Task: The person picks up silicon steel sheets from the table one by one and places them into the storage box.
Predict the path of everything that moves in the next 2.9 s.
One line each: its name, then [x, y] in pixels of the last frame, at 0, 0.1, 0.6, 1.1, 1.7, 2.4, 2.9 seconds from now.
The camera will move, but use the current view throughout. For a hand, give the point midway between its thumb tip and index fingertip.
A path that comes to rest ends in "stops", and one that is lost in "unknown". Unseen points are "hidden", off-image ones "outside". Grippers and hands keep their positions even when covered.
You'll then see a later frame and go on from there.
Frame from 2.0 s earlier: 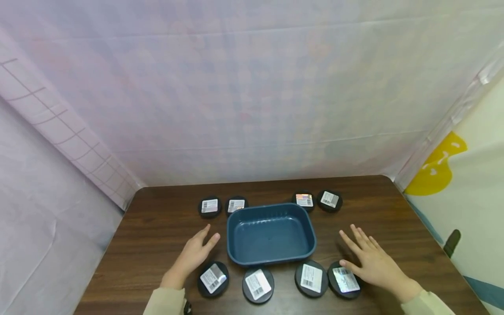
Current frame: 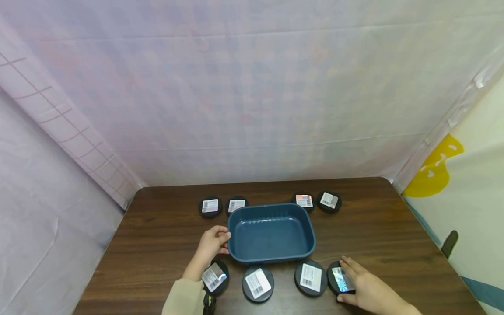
black round steel sheet with barcode label: [343, 279] [343, 279] [343, 279] [346, 273] [343, 257] [329, 242] [311, 230]
right hand: [336, 279] [335, 279] [335, 278] [340, 270] [337, 257] [324, 241] [305, 229]

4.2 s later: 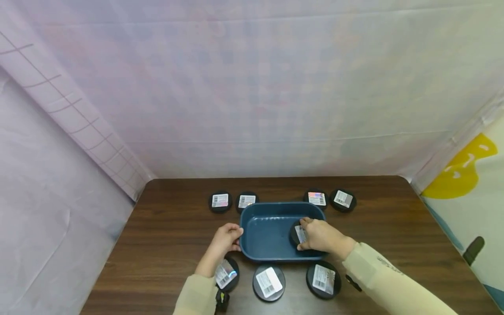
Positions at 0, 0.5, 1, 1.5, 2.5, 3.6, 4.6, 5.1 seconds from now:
right hand: [297, 233] [297, 234] [297, 234] [297, 234] [297, 235] [301, 232] [326, 244] [326, 260]

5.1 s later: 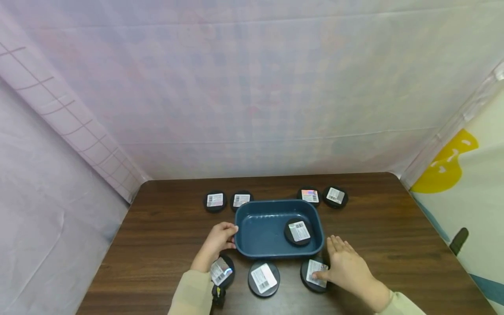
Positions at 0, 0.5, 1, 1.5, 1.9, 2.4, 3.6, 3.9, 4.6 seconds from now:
black round steel sheet with barcode label: [317, 274] [317, 274] [316, 273] [315, 273] [316, 273] [316, 272] [325, 265] [324, 255] [313, 236]
right hand: [319, 255] [311, 268] [309, 269] [309, 269] [310, 269] [311, 269] [318, 262] [317, 252] [306, 233]

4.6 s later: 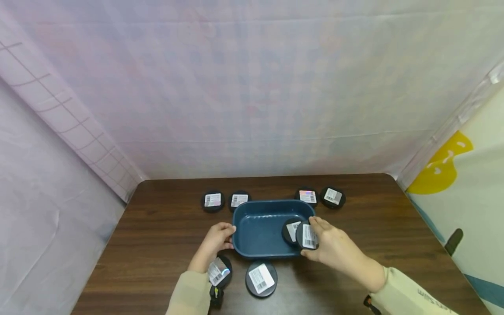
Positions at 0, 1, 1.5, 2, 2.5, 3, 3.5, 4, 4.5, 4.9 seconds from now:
black round steel sheet with barcode label: [310, 236] [299, 223] [297, 224] stops
right hand: [304, 234] [293, 221] [290, 222] [290, 224] stops

